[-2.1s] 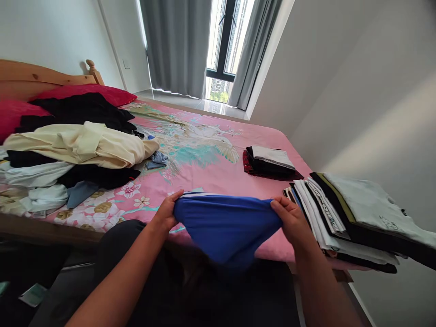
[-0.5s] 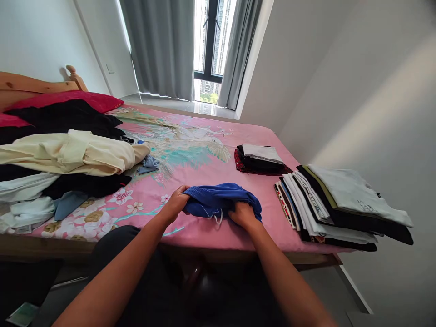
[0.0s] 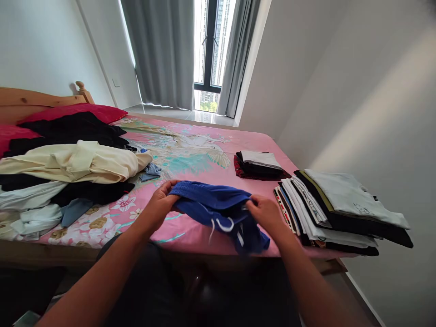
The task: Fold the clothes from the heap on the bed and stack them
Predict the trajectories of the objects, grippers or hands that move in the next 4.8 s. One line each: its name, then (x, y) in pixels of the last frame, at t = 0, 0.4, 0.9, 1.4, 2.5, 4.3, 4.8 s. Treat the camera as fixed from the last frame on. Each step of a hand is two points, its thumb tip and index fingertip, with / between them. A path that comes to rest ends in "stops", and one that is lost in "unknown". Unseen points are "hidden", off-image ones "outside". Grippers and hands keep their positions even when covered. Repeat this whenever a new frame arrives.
blue shorts with white stripes: (218, 209) (226, 196) (216, 205) (209, 224) (207, 230) (227, 152) (234, 168)
left hand: (187, 194)/(186, 184) (169, 163)/(179, 156) (169, 172)/(178, 169) (183, 197)/(177, 201) (174, 210)/(177, 210) (152, 90)/(152, 100) (127, 81)/(143, 113)
right hand: (248, 200)/(249, 206) (299, 153)/(298, 154) (292, 163)/(282, 164) (258, 194)/(259, 198) (248, 202)/(246, 202) (314, 96)/(322, 93) (321, 104)/(321, 105)

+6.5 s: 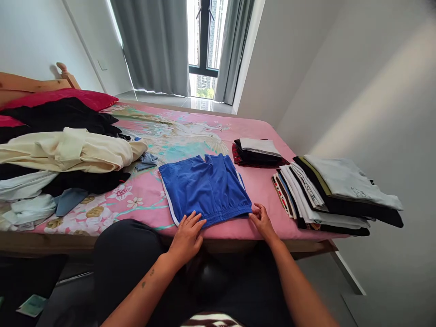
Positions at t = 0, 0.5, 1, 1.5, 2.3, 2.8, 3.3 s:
blue shorts with white stripes: (204, 189) (205, 190) (205, 192) (205, 192) (202, 198) (201, 202) (207, 131)
left hand: (197, 233)/(206, 220) (195, 233)/(202, 221) (182, 237)/(195, 226) (184, 236)/(194, 225) (169, 202)/(170, 202) (167, 201)/(169, 197) (159, 92)/(158, 101)
right hand: (251, 212)/(253, 204) (251, 213)/(251, 200) (253, 218)/(243, 208) (251, 219)/(246, 211) (250, 202)/(246, 197) (244, 209)/(242, 204) (260, 109)/(261, 100)

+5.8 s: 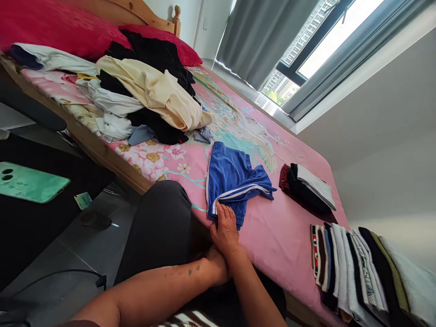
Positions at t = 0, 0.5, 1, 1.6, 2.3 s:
blue shorts with white stripes: (233, 182) (235, 183) (240, 181) (267, 218) (370, 290)
right hand: (216, 223)/(216, 203) (212, 219)/(216, 201) (228, 216)/(228, 200) (287, 285)/(293, 260) (403, 313)/(405, 271)

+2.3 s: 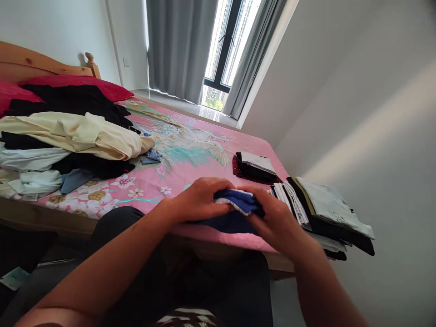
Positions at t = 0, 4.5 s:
blue shorts with white stripes: (233, 209) (248, 200)
left hand: (229, 206)/(235, 195) (189, 189)/(190, 187)

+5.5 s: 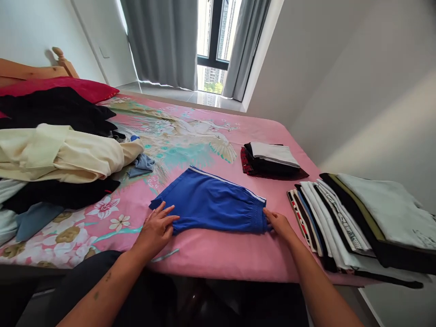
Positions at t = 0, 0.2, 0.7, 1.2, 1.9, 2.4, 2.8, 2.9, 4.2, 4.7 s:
blue shorts with white stripes: (210, 203) (210, 201) (214, 203) (215, 205) (217, 205) (214, 207) (214, 206) (210, 205) (200, 214) (198, 213)
left hand: (171, 225)/(180, 218) (183, 230)/(187, 218) (221, 204)/(226, 197) (186, 181)/(180, 174) (212, 183)/(212, 177) (231, 199)/(224, 185) (200, 209)/(195, 195) (184, 206)/(175, 195) (198, 215)/(221, 210) (204, 221)/(208, 216)
right hand: (265, 210)/(265, 215) (256, 204)/(257, 209) (258, 205)/(258, 205) (258, 205)/(258, 206) (258, 204)/(258, 206) (275, 211)/(275, 211) unknown

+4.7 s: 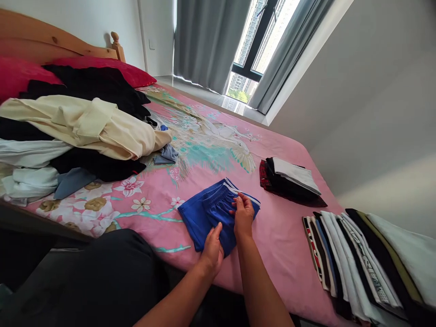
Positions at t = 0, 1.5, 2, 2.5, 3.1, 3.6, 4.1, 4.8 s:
blue shorts with white stripes: (217, 213) (234, 220) (237, 241) (233, 248) (235, 243) (234, 239) (237, 244) (284, 223)
left hand: (222, 223)/(225, 219) (239, 202)/(239, 194) (246, 237)/(243, 231) outside (228, 250)/(225, 228) (205, 196)/(202, 194) stops
right hand: (238, 197)/(239, 194) (255, 209)/(262, 199) (217, 211)/(219, 202) (235, 215)/(235, 203) (248, 216)/(252, 204) (254, 217)/(251, 214) (262, 224)/(253, 220) (300, 209)/(288, 211)

